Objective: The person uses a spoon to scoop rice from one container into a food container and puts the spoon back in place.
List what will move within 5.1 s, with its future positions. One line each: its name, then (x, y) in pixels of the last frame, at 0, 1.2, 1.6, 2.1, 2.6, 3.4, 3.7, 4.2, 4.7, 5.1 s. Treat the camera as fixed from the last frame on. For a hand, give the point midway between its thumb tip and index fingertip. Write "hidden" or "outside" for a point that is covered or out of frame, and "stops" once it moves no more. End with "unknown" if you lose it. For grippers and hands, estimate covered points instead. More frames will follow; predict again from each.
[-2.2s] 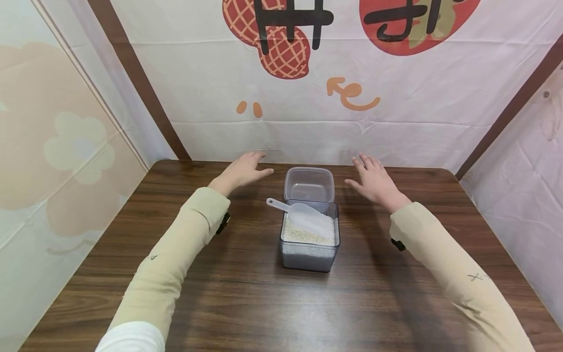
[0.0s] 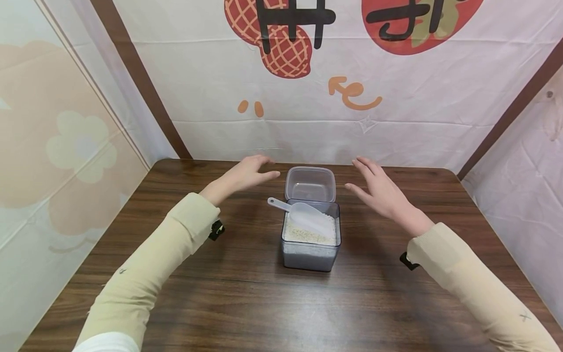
left hand: (265, 168) (271, 182) (273, 188) (274, 192) (275, 197) (274, 204) (274, 205) (274, 208) stops
right hand: (338, 174) (334, 185) (330, 192) (327, 200) (322, 208) (317, 218) (316, 222) (313, 227) stops

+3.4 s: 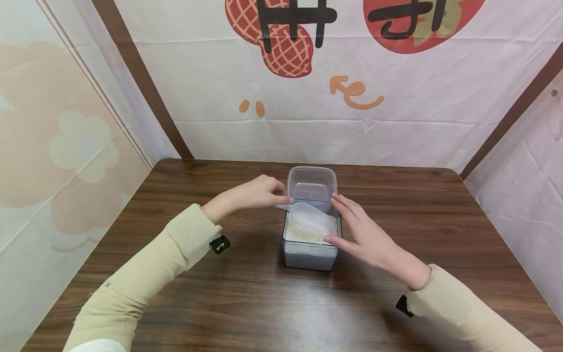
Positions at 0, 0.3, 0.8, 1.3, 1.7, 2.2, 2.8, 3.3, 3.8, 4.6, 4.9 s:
translucent white plastic scoop: (304, 215) (304, 215) (305, 216) (305, 216) (306, 217) (307, 216) (305, 215) (303, 213) (300, 211) (291, 201) (290, 197)
left hand: (275, 204) (275, 205) (275, 207) (276, 207) (275, 211) (279, 213) (276, 211) (272, 207) (269, 205) (263, 189) (270, 183)
right hand: (318, 218) (317, 222) (314, 227) stops

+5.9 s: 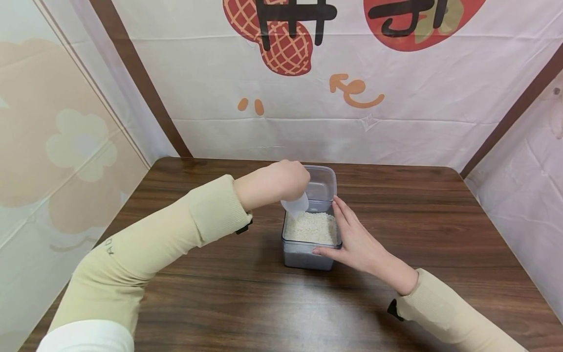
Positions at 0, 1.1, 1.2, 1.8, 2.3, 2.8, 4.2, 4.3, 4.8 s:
translucent white plastic scoop: (296, 204) (302, 213) (302, 213) (302, 210) (303, 207) (299, 213) (302, 215) stops
left hand: (287, 188) (290, 202) (290, 202) (289, 199) (289, 197) (286, 202) (289, 205) (288, 206) (291, 210)

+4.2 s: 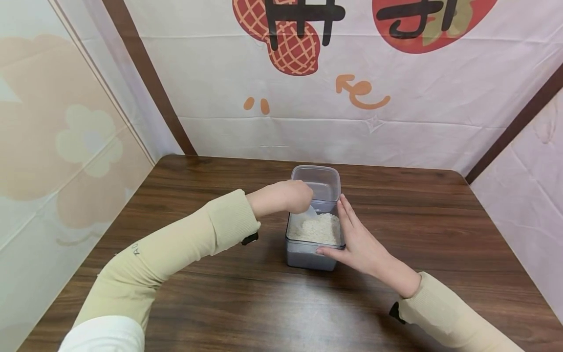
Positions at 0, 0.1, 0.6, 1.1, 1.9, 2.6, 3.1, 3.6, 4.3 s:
translucent white plastic scoop: (306, 214) (306, 214) (309, 217) (309, 218) hidden hidden hidden (310, 226) (312, 225)
left hand: (293, 204) (293, 205) (296, 209) (296, 210) (302, 214) (302, 219) (302, 217) (298, 215) (296, 213)

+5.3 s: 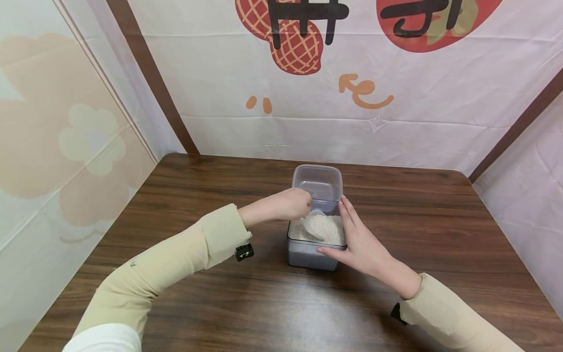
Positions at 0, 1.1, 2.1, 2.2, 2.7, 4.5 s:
left hand: (295, 213) (287, 211) (286, 211) (285, 211) (282, 212) (275, 213)

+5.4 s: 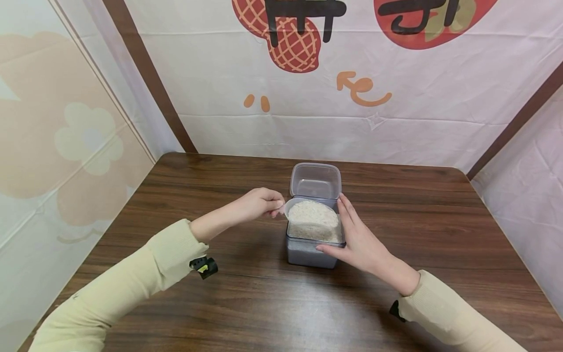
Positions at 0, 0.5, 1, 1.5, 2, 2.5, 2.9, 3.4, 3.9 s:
translucent white plastic scoop: (305, 212) (302, 207) (301, 195) (298, 187) (295, 182) (294, 175) (293, 170) stops
left hand: (270, 208) (267, 204) (265, 194) (263, 187) (261, 184) (260, 177) (261, 173) (264, 170) (267, 171)

